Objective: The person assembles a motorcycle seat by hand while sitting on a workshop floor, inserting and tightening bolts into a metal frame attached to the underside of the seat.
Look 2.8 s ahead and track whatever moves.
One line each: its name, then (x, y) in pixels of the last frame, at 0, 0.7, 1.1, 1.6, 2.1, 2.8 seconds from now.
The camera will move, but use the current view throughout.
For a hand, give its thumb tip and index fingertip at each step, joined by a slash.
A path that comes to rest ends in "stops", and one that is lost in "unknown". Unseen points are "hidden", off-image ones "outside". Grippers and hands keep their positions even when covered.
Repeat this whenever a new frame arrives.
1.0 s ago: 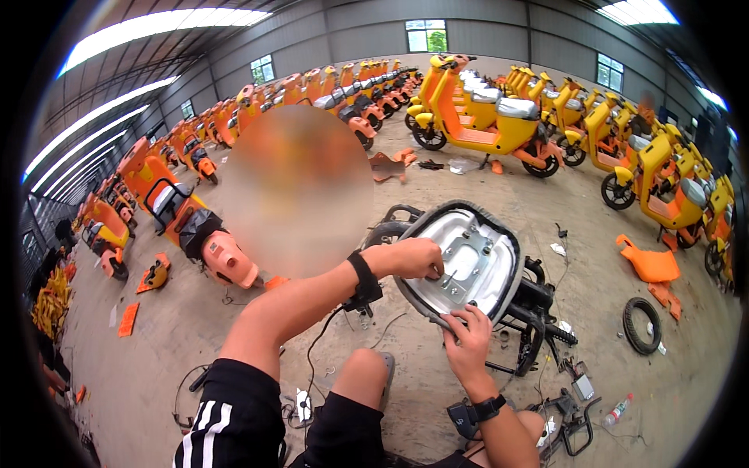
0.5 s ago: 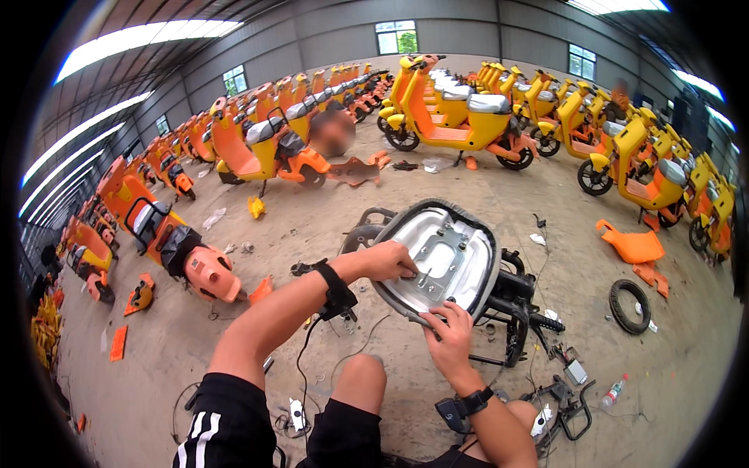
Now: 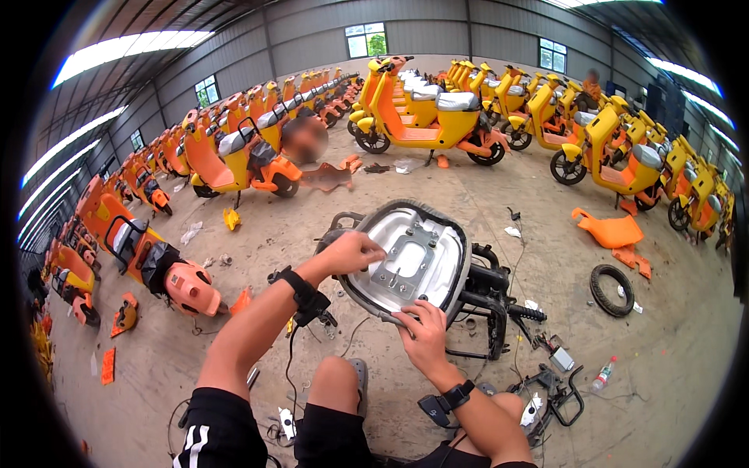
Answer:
small metal bolt: hidden (373, 209) (376, 272) (382, 270) (379, 270) (380, 277)
left hand: (380, 256)/(380, 253) (372, 215)/(374, 208) (381, 277)/(377, 275) (378, 276)/(379, 269) (376, 275)/(375, 270) (373, 281)/(380, 272)

